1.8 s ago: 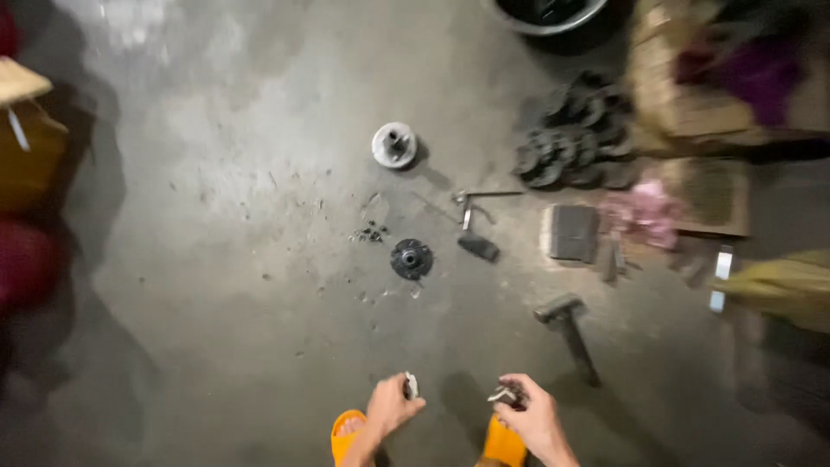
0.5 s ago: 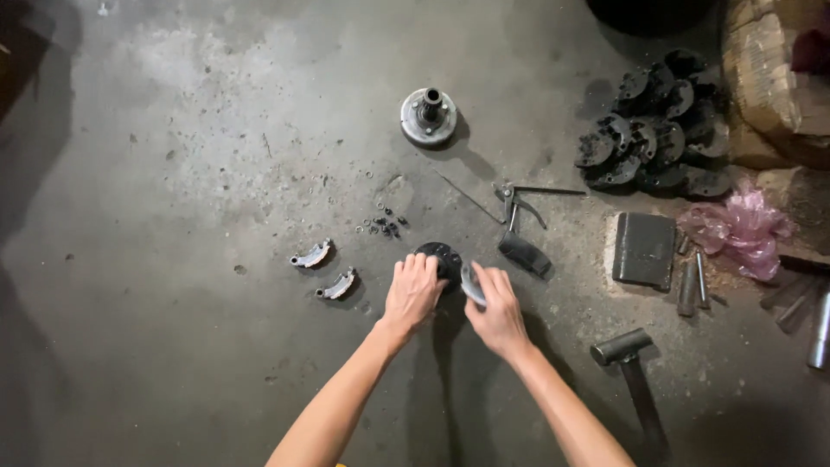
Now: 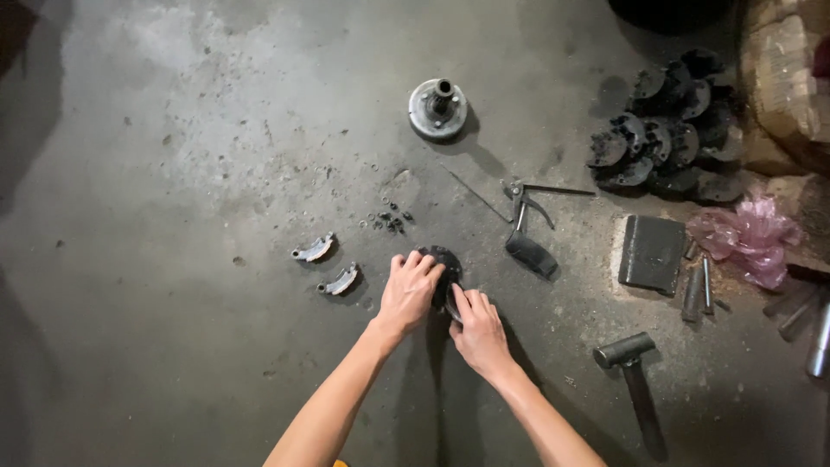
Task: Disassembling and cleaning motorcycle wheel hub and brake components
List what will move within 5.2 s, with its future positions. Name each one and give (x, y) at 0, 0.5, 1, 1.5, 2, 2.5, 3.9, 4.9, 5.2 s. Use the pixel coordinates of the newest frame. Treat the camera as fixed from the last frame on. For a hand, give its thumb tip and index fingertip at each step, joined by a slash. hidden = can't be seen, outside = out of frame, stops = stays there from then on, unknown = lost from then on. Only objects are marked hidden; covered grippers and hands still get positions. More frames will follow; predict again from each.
black round clutch hub plate: (438, 270) (429, 268) (429, 268) (440, 275) (436, 291) (436, 291) (427, 279) (413, 291) (409, 288)
curved silver clutch shoe: (454, 304) (442, 325) (442, 325) (443, 330) (394, 310) (402, 309) (380, 307) (368, 273) (367, 273)
curved silver clutch shoe: (340, 282) (365, 274) (499, 332) (490, 311) (450, 304) (462, 297) hidden (423, 337) (423, 336)
curved silver clutch shoe: (314, 249) (314, 249) (314, 249) (314, 249) (314, 249) (345, 249) (445, 273) (435, 290) (431, 285)
left hand: (436, 279)/(438, 270) (367, 286)/(364, 274) (464, 305)/(455, 292) (435, 280)/(430, 275) (384, 304)/(379, 289) (350, 273)/(342, 249) (434, 292)/(422, 284) (411, 298)/(414, 288) (408, 297)/(413, 287)
right hand: (457, 319)/(455, 283) (474, 339)/(476, 314) (508, 329)/(504, 317) (487, 327)/(498, 300) (451, 314)/(445, 290) (466, 313)/(464, 287) (451, 288)/(441, 262) (439, 298)/(427, 278) (436, 291)/(423, 272)

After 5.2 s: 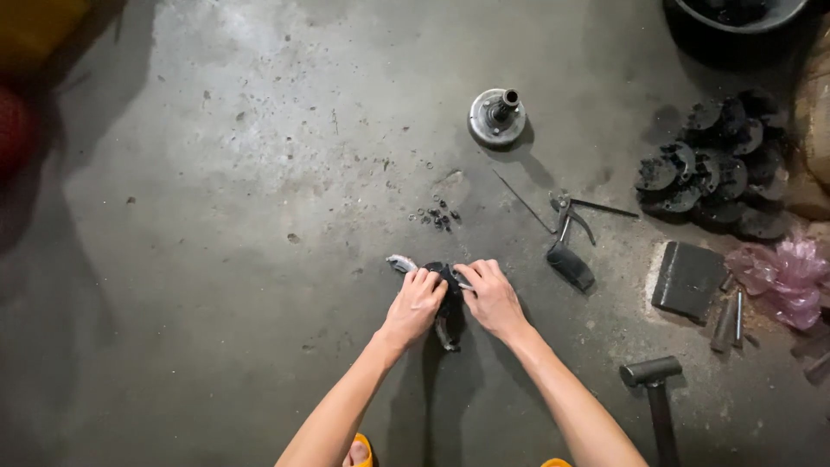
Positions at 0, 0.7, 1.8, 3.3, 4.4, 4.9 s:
curved silver clutch shoe: (401, 263) (406, 264) (420, 263) hidden (392, 274) (392, 276)
curved silver clutch shoe: (463, 283) (464, 279) (470, 304) (471, 290) (440, 283) (440, 284)
left hand: (439, 292)/(444, 283) (447, 299)/(452, 286) (465, 287)/(477, 278) (414, 287)/(415, 274) (432, 305)/(437, 290) (431, 303)/(436, 293)
right hand: (467, 290)/(457, 269) (461, 289)/(460, 268) (595, 204)/(613, 202) (465, 263)/(458, 245) (439, 281)/(441, 279) (435, 277)/(440, 277)

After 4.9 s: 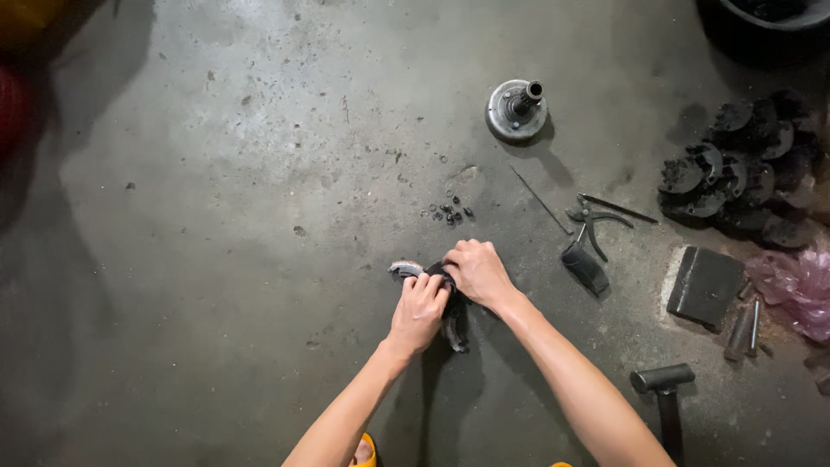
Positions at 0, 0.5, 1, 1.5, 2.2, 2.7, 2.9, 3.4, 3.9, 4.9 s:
curved silver clutch shoe: (455, 333) (454, 332) (456, 333) (456, 334) (455, 334) (458, 333) (456, 333) (458, 335) (480, 320) (479, 312)
curved silver clutch shoe: (451, 275) (450, 276) (450, 278) (450, 278) (452, 278) (453, 276) (464, 273) (454, 263) stops
left hand: (443, 295)/(449, 285) (445, 296)/(448, 289) (442, 297)/(450, 286) (442, 297)/(451, 286) (441, 298)/(452, 285) (440, 300)/(452, 286) (445, 298)/(450, 286) (449, 293)/(451, 272) (458, 297)/(437, 251) (458, 297)/(439, 252)
right hand: (446, 268)/(451, 267) (443, 267)/(447, 266) (445, 272)/(449, 269) (447, 274)/(450, 269) (446, 273)/(450, 268) (449, 273)/(451, 269) (462, 283)/(456, 252) (499, 243)/(507, 228) (463, 223)/(462, 213) (487, 279)/(481, 268)

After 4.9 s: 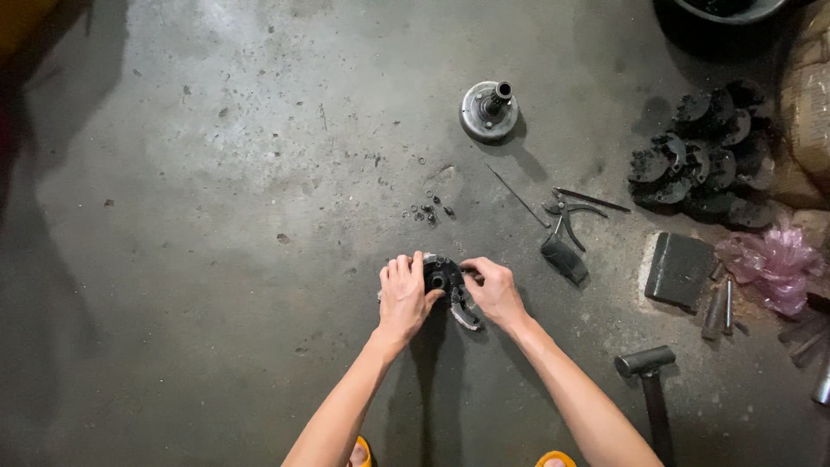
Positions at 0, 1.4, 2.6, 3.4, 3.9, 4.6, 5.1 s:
black round clutch hub plate: (437, 280) (438, 274) (434, 279) (441, 276) (441, 277) (446, 275) (486, 312)
curved silver clutch shoe: hidden hidden (445, 325) (467, 310) (467, 309) (465, 276) hidden
curved silver clutch shoe: (463, 313) (462, 274) (436, 253) (435, 252) (435, 252) hidden hidden
left hand: (441, 298)/(419, 255) (443, 290)/(425, 248) (416, 314)/(432, 254) (429, 313)/(428, 254) (430, 310)/(427, 253) (437, 315)/(440, 247) (490, 361)/(476, 263)
right hand: (467, 278)/(461, 268) (500, 283)/(510, 245) (433, 202)/(442, 201) (460, 280)/(462, 274) (463, 279)/(467, 270) (474, 276)/(473, 264) (528, 291)/(501, 284)

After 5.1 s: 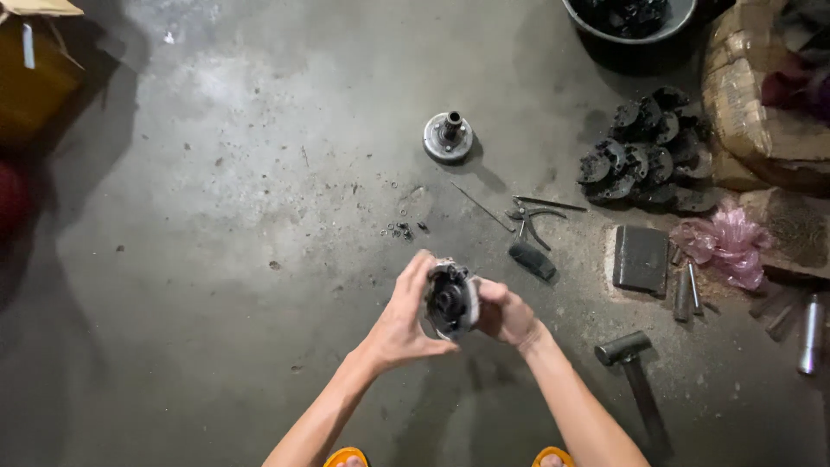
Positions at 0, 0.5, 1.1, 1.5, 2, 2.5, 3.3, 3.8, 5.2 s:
black round clutch hub plate: (447, 301) (433, 298) (436, 296) (432, 291) (441, 308) (436, 288) (405, 293) (403, 288) (346, 306)
left hand: (454, 345)/(432, 255) (456, 342)/(422, 260) (455, 343)/(422, 254) (452, 335)/(426, 258) (448, 338)/(441, 264) (449, 332)/(425, 251) (418, 318)/(424, 271) (393, 325)/(407, 263) (295, 305)/(360, 256)
right hand: (484, 280)/(460, 276) (446, 324)/(445, 262) (448, 323)/(440, 260) (437, 318)/(434, 262) (460, 290)/(448, 262) (435, 321)/(439, 251) (443, 310)/(465, 259) (474, 310)/(481, 290) (462, 326)/(458, 316)

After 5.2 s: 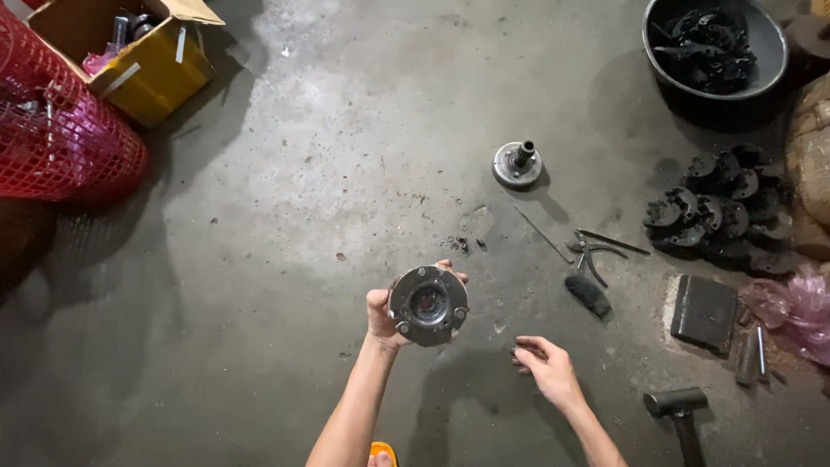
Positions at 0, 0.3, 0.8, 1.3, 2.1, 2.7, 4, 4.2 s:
black round clutch hub plate: (428, 305) (449, 283) (455, 299) (466, 310) stops
left hand: (386, 294)/(446, 262) (445, 296)/(452, 256) (461, 322)/(474, 286) (464, 343)/(444, 284) stops
right hand: (521, 353)/(516, 343) (521, 355)/(517, 345) (526, 336)/(524, 326) (482, 234)/(480, 230) (469, 284)/(471, 281) (467, 278)/(470, 273) (489, 322)/(493, 315) (488, 320)/(493, 312)

